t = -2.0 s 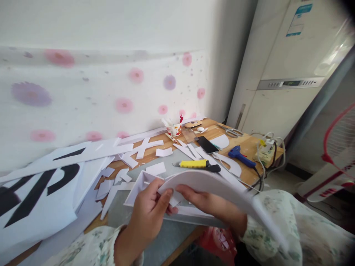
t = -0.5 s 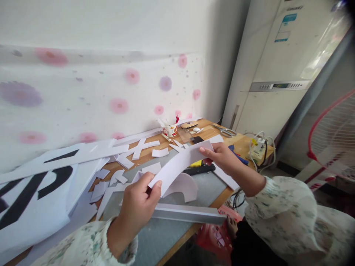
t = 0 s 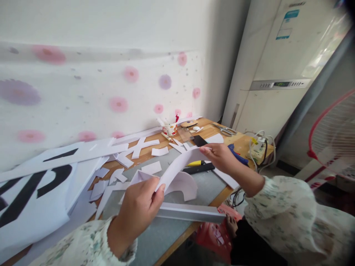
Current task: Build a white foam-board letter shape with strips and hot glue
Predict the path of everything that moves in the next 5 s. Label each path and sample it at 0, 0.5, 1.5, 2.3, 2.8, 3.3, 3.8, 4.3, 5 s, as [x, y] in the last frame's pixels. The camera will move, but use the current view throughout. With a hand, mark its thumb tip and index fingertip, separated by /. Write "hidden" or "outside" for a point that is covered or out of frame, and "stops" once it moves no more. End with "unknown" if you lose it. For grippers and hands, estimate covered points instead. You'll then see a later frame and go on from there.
white foam-board strip: [177, 164] [181, 164] [176, 176] [161, 181] [176, 188] [203, 149] [185, 152] [166, 154] [167, 155]
white foam-board letter shape with walls: [175, 205] [175, 205] [175, 205] [162, 226] [161, 223] [167, 215] [163, 204] [165, 219] [165, 219]
left hand: [162, 185]/[158, 196] [162, 188]/[160, 200] [162, 187]/[160, 197] [150, 171]/[146, 179] [152, 169]/[147, 177] [142, 226]/[152, 206] [145, 195]/[149, 188] [180, 205]/[177, 178] [158, 192]/[165, 182]
right hand: [198, 148]/[199, 157] [196, 155]/[203, 162] [183, 172]/[193, 177] [170, 200]/[156, 175] [206, 257]/[184, 209] [222, 178]/[224, 177] [202, 185]/[202, 176] [178, 204]/[184, 192] [178, 199]/[176, 181]

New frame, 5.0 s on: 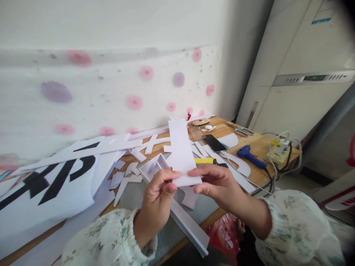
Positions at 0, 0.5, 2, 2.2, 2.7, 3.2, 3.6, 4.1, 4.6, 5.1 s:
white foam-board strip: [181, 151] [175, 147] [172, 137] [181, 149] [180, 154] [176, 145] [174, 150] [175, 150] stops
left hand: [172, 186]/[178, 177] [175, 181]/[180, 175] [177, 180]/[180, 181] [182, 191]/[182, 179] [186, 194]/[184, 182] [177, 185]/[177, 188] [181, 193]/[179, 176] [174, 182]/[176, 189] [175, 192]/[174, 187] [170, 191]/[176, 188]
right hand: [193, 195]/[190, 178] [191, 178]/[190, 176] [184, 183]/[188, 180] [189, 195]/[185, 173] [194, 196]/[192, 182] [185, 181]/[192, 189] [188, 189]/[184, 175] [184, 179]/[192, 188] [186, 198]/[181, 178] [186, 189]/[195, 199]

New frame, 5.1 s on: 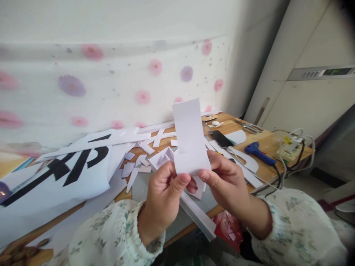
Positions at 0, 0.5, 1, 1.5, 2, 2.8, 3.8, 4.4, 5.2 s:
white foam-board strip: [190, 140] [191, 148] [190, 149] [191, 149] [191, 152] [188, 155] [195, 156] [200, 154] [197, 153]
left hand: [183, 177]/[187, 176] [183, 178]/[186, 177] [186, 176]/[187, 164] [184, 171]/[190, 171] [187, 170]/[190, 157] [188, 178]/[189, 161] [190, 181]/[188, 175] [191, 179]/[189, 170] [190, 178]/[188, 163]
right hand: [200, 176]/[207, 185] [195, 181]/[198, 179] [197, 181]/[197, 165] [198, 175]/[199, 182] [197, 174]/[198, 164] [198, 182]/[199, 168] [203, 176]/[204, 177] [205, 174]/[198, 170] [203, 173]/[198, 163]

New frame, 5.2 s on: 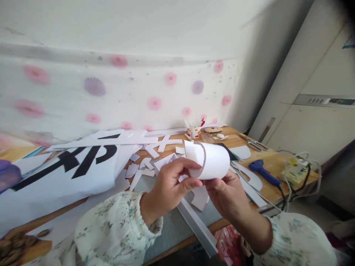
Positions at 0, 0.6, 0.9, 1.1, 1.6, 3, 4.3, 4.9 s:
white foam-board strip: [210, 161] [210, 160] [207, 162] [199, 167] [195, 178] [194, 175] [192, 177] [191, 177]
left hand: [202, 183]/[199, 170] [204, 184]/[198, 172] [197, 177]/[202, 161] [187, 167]/[185, 144] [181, 176]/[187, 173] [180, 171]/[183, 173] [177, 171]/[177, 176] [175, 173]/[177, 177]
right hand: [215, 181]/[209, 171] [220, 176]/[207, 168] [227, 161]/[213, 165] [212, 188]/[210, 176] [202, 194]/[204, 187] [207, 195]/[202, 197] [203, 192]/[201, 201] [199, 194]/[202, 203]

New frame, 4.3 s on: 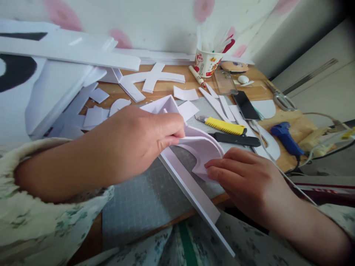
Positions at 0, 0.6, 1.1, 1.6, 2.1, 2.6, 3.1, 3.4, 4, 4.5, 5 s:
white foam-board strip: [204, 149] [201, 148] [199, 148] [200, 147] [199, 146] [205, 152] [208, 150] [216, 152] [301, 158] [146, 233] [141, 208]
yellow utility knife: [224, 126] [224, 126] [224, 126] [224, 126] [224, 126] [238, 141] [277, 183] [295, 238] [307, 219] [133, 263] [124, 243]
left hand: [177, 138]/[175, 145] [171, 141]/[175, 145] [172, 142]/[173, 150] [175, 138]/[176, 141] [174, 137]/[171, 140] [173, 137]/[171, 141] [177, 137]/[176, 140] [196, 138]/[196, 142] [249, 149]/[259, 159] unknown
right hand: [218, 174]/[211, 183] [212, 176]/[211, 184] [208, 177]/[216, 191] [207, 180]/[215, 188] [206, 178]/[214, 185] unknown

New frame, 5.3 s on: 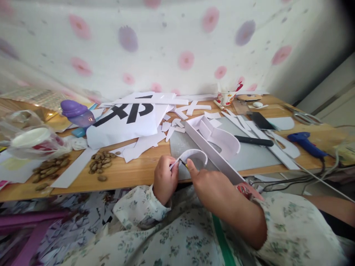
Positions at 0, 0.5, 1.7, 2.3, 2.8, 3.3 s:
white foam-board strip: [194, 155] [194, 156] [193, 154] [231, 128] [229, 132] [225, 135]
yellow utility knife: [187, 166] [186, 168] [264, 131] [246, 129] [251, 127] [251, 127]
left hand: [176, 162]/[176, 164] [176, 162]/[176, 164] [179, 153]/[177, 158] [217, 122]/[215, 126] [217, 128]/[214, 131] [215, 131]/[214, 133]
right hand: [201, 179]/[188, 161] [198, 180]/[188, 163] [263, 138]/[258, 125] [248, 133]/[246, 126] [244, 141]/[235, 141] [236, 143]/[232, 143]

